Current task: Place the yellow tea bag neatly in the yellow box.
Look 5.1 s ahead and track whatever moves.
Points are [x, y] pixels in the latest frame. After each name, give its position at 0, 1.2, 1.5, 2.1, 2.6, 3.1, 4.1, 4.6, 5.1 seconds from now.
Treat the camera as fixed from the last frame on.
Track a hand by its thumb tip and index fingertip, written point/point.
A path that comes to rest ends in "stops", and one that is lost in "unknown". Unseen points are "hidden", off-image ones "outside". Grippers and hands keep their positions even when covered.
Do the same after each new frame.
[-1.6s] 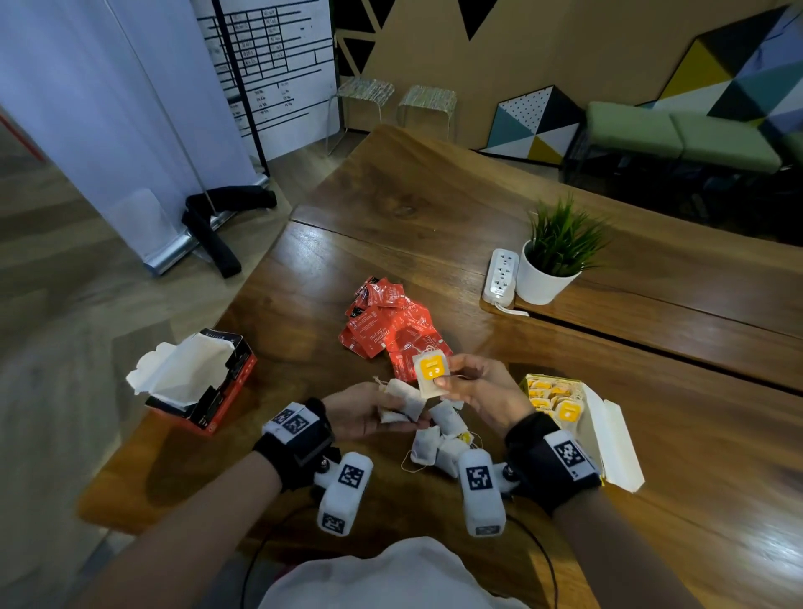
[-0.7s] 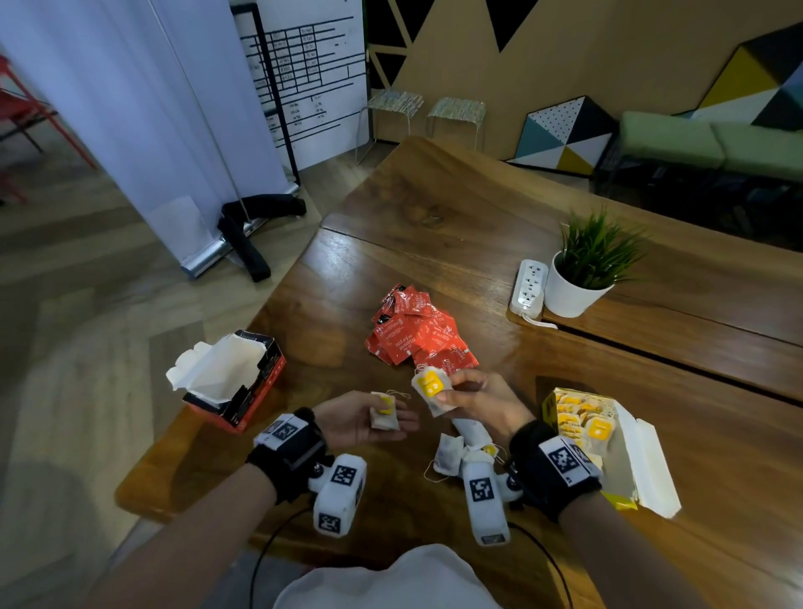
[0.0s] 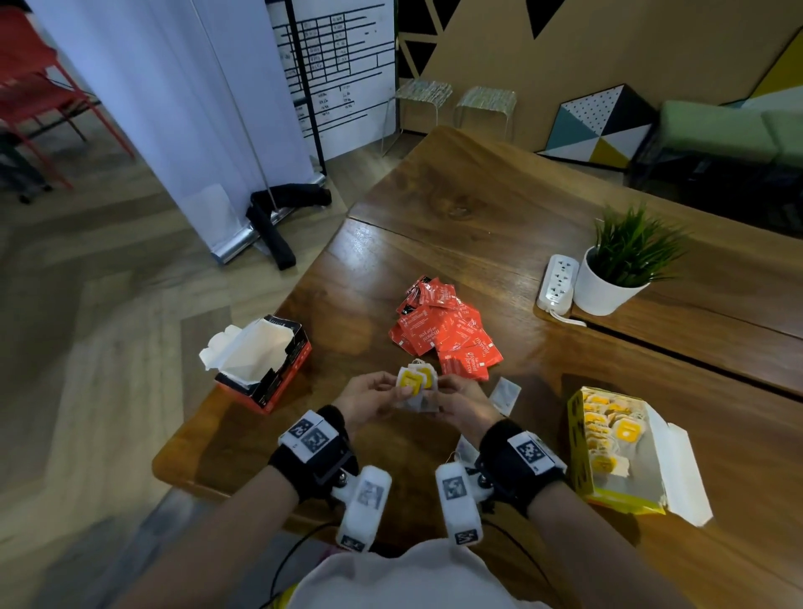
yellow tea box: [627, 452] [627, 452] [627, 452] [627, 452] [627, 452] [627, 452] [597, 416] [385, 397] [393, 402]
white tea bag with yellow tag: [418, 382] [444, 377] [433, 384] [419, 384] [414, 387] [414, 383] [360, 363] [348, 369] [392, 367]
left hand: [410, 390]/[409, 388] [435, 352]/[457, 377] [449, 360]/[461, 380] [401, 343]/[446, 367] [403, 349]/[440, 370] [404, 348]/[442, 371] [365, 371]/[374, 365] [355, 385]/[352, 373] [397, 376]/[371, 340]
right hand: [422, 395]/[422, 385] [449, 391]/[445, 383] [442, 395]/[450, 382] [430, 384]/[431, 383] [423, 399]/[430, 392] [427, 398]/[426, 386] [556, 433]/[558, 404] [378, 439]/[364, 423] [394, 377]/[381, 357]

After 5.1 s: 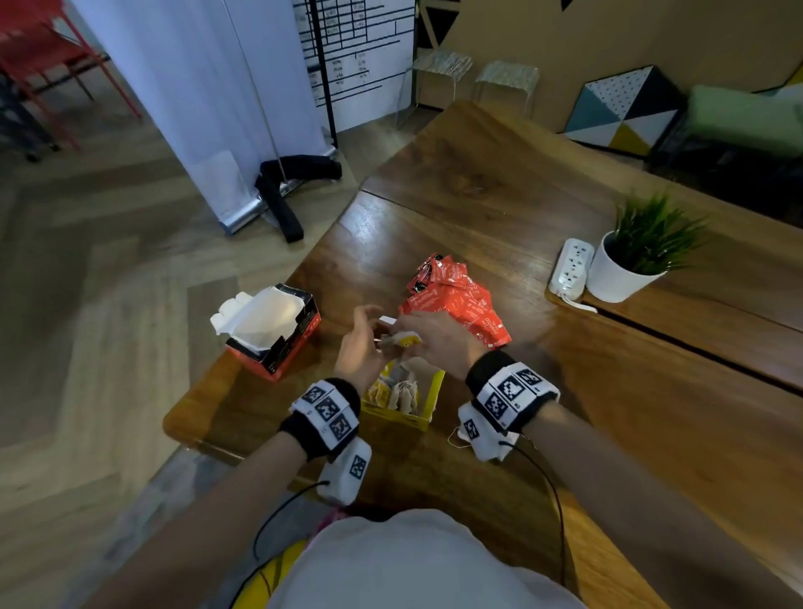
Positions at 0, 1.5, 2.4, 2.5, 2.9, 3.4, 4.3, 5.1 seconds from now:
small stack of white tea bags with yellow tags: hidden [494, 399] [493, 373] [482, 379] [454, 392] [453, 398] [456, 352] [410, 367]
left hand: [406, 349]/[381, 313] [397, 353]/[405, 346] [472, 382]/[482, 372] [460, 386]/[466, 373] [426, 398]/[448, 378] [445, 398]/[448, 387] [458, 315]/[483, 348] [422, 347]/[434, 355]
right hand: [404, 350]/[391, 330] [483, 397]/[491, 377] [488, 364]/[476, 358] [480, 370]/[466, 362] [480, 367]/[474, 372] [485, 378]/[476, 367] [461, 340]/[468, 344] [493, 391]/[499, 388]

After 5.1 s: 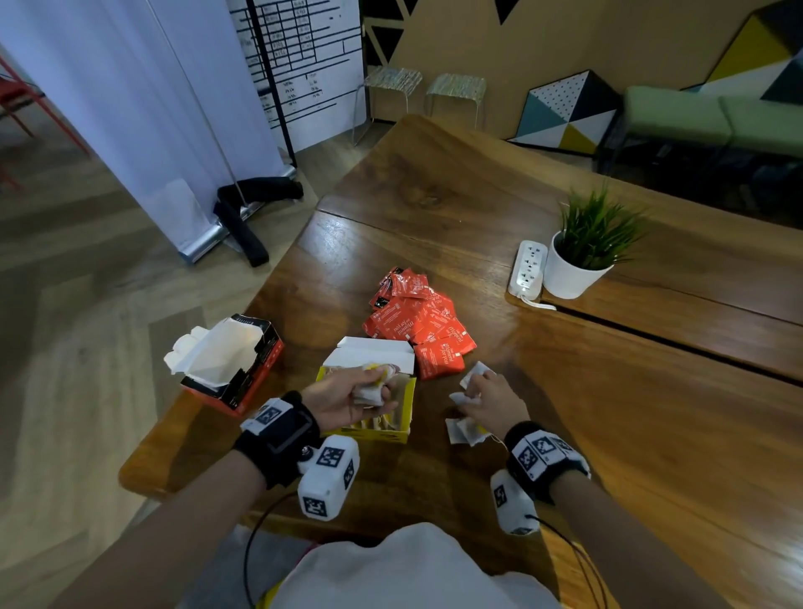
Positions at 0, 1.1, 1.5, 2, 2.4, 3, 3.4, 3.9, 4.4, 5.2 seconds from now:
small stack of white tea bags with yellow tags: [373, 387] [398, 372] [396, 384] [422, 396] [397, 379] [369, 372] [386, 364] [391, 344] [394, 382] hidden
white tea bag with yellow tag: [477, 374] [477, 374] [477, 374] [477, 374] [477, 381] [451, 387] [444, 398] [435, 415] stops
left hand: [384, 364]/[397, 371] [408, 362]/[418, 366] [389, 344]/[420, 372] [433, 357]/[458, 377] [408, 378]/[418, 374] [384, 355]/[391, 363] [399, 347]/[409, 359] [395, 364]/[360, 285] [359, 403]/[391, 389] [359, 418]/[375, 410]
right hand: [462, 399]/[467, 396] [480, 369]/[475, 359] [473, 423]/[473, 424] [430, 402]/[429, 397] [470, 425]/[466, 397] [453, 383]/[445, 372] [452, 393]/[442, 385] [392, 357]/[384, 335] [405, 376]/[390, 373] [398, 398]/[391, 397]

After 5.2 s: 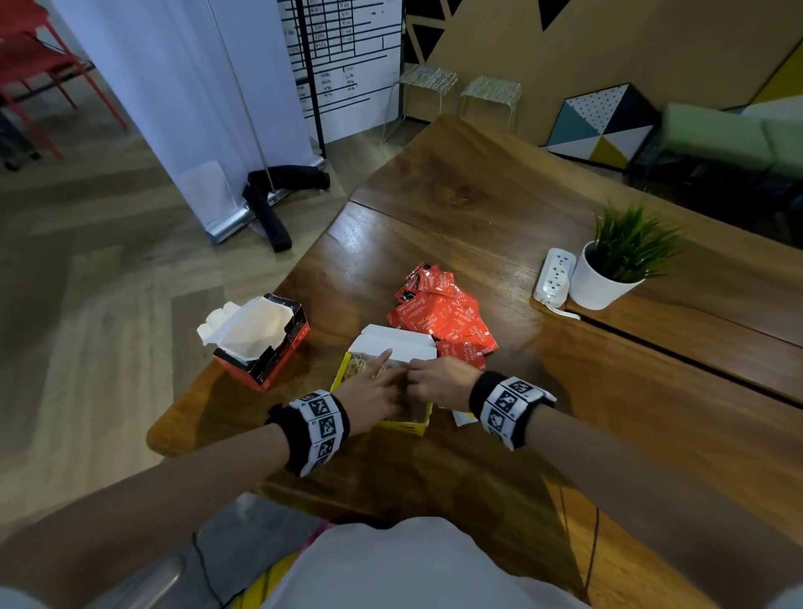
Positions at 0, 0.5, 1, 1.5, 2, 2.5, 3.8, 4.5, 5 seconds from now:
white tea bag with yellow tag: [464, 417] [464, 417] [464, 417] [467, 395] [480, 395] [507, 360] [457, 356] [455, 362] [426, 342]
white tea bag with yellow tag: hidden hidden hidden [471, 409] [485, 402] [477, 379] [459, 360] [457, 363] [425, 348]
left hand: [379, 405]/[395, 399] [360, 369]/[370, 355] [354, 412]/[384, 395] [387, 396]/[391, 389] [415, 354]/[421, 360] [459, 373]/[471, 368] [447, 320]/[482, 355] [452, 339]/[469, 370] [417, 368]/[428, 349]
right hand: [420, 389]/[412, 388] [407, 387]/[390, 377] [450, 380]/[434, 374] [476, 399]/[478, 376] [475, 400]/[482, 391] [492, 367]/[503, 349] [463, 368]/[456, 354] [457, 380]/[447, 361] [437, 350]/[437, 312]

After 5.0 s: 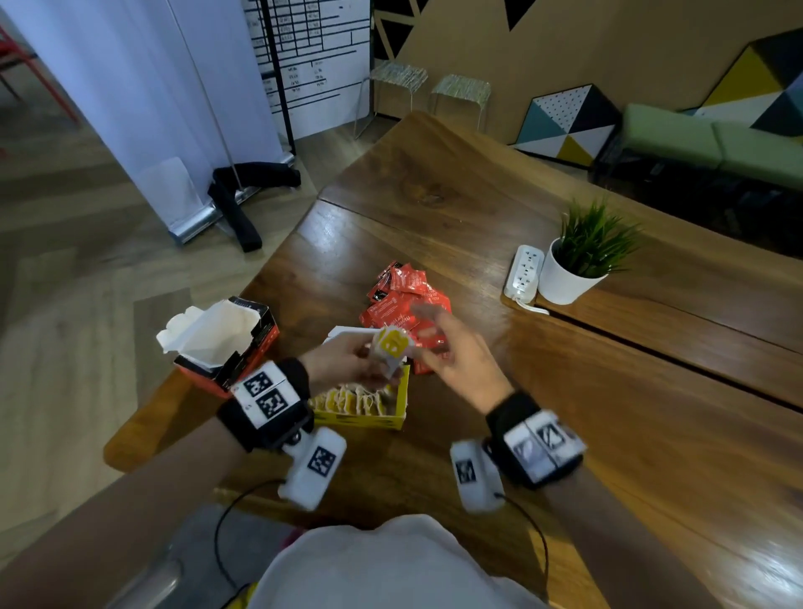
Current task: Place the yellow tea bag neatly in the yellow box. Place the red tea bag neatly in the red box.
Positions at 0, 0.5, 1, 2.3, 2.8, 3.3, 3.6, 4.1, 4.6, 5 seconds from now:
yellow tea box: [361, 389] [361, 389] [361, 389] [362, 393] [371, 399] [374, 396] [375, 397] [377, 399] [426, 411] [537, 336]
white tea bag with yellow tag: [391, 345] [387, 378] hidden hidden hidden hidden hidden hidden hidden hidden
white tea bag with yellow tag: [390, 352] [387, 380] hidden hidden hidden hidden hidden hidden hidden hidden
left hand: [387, 369]/[399, 350] [356, 399]/[379, 387] [351, 433]/[345, 429] [324, 430]/[306, 331] [335, 433]/[346, 364] [336, 435]/[346, 355] [338, 438]/[352, 367] [339, 430]/[352, 363] [368, 433]/[380, 378] [239, 340]/[230, 303]
right hand: [407, 351]/[407, 313] [398, 381]/[390, 373] [390, 407]/[385, 411] [414, 346]/[407, 332] [396, 428]/[375, 389] [400, 416]/[385, 396] [402, 417]/[385, 394] [404, 428]/[397, 417] [457, 472]/[402, 417] [555, 372]/[523, 327]

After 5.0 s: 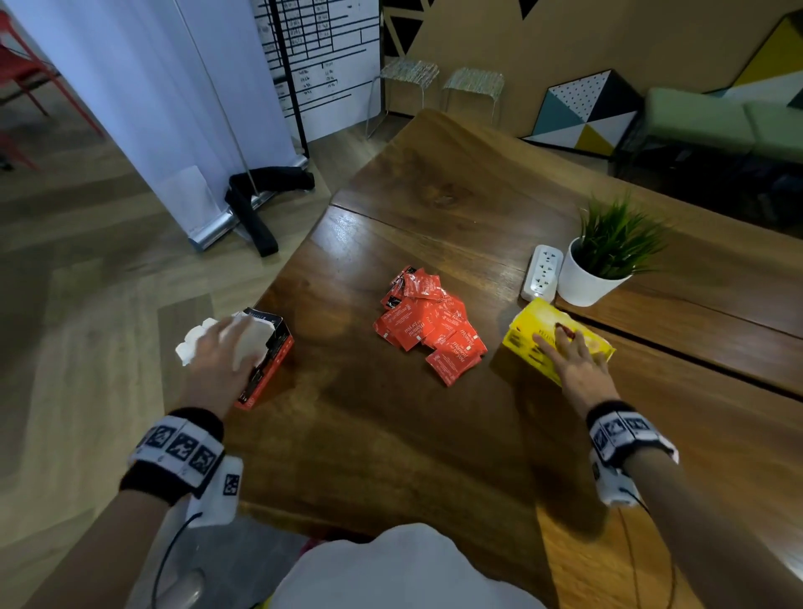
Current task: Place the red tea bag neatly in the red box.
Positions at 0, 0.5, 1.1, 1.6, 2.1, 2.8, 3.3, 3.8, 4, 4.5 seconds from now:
red and black tea box: [245, 355] [245, 346] [384, 281] [467, 332] stops
pile of red tea sachets: [429, 323] [414, 320] [463, 391] [455, 450] [449, 439] [471, 454] [487, 484] stops
red and black tea sachet: hidden hidden hidden hidden hidden [411, 393] [400, 367] [442, 365] [424, 350] [425, 337]
small bunch of red tea sachets: hidden hidden hidden hidden [466, 386] [490, 423] [521, 407] [494, 399] [492, 398] [449, 391]
left hand: [254, 353]/[244, 316] [254, 387]/[250, 354] [366, 308]/[379, 290] [429, 340]/[450, 316] [425, 448]/[416, 388] [416, 411]/[406, 379] [404, 387]/[412, 382] [445, 393]/[453, 342] [426, 365]/[436, 307] [419, 340]/[415, 300]
right hand: [576, 379]/[542, 332] [383, 321]/[382, 280] [410, 419]/[408, 374] [409, 486]/[398, 411] [457, 388]/[461, 378] [478, 427]/[484, 418] [509, 412]/[514, 381] [480, 402]/[480, 386] [480, 402]/[486, 384] [460, 410]/[443, 384]

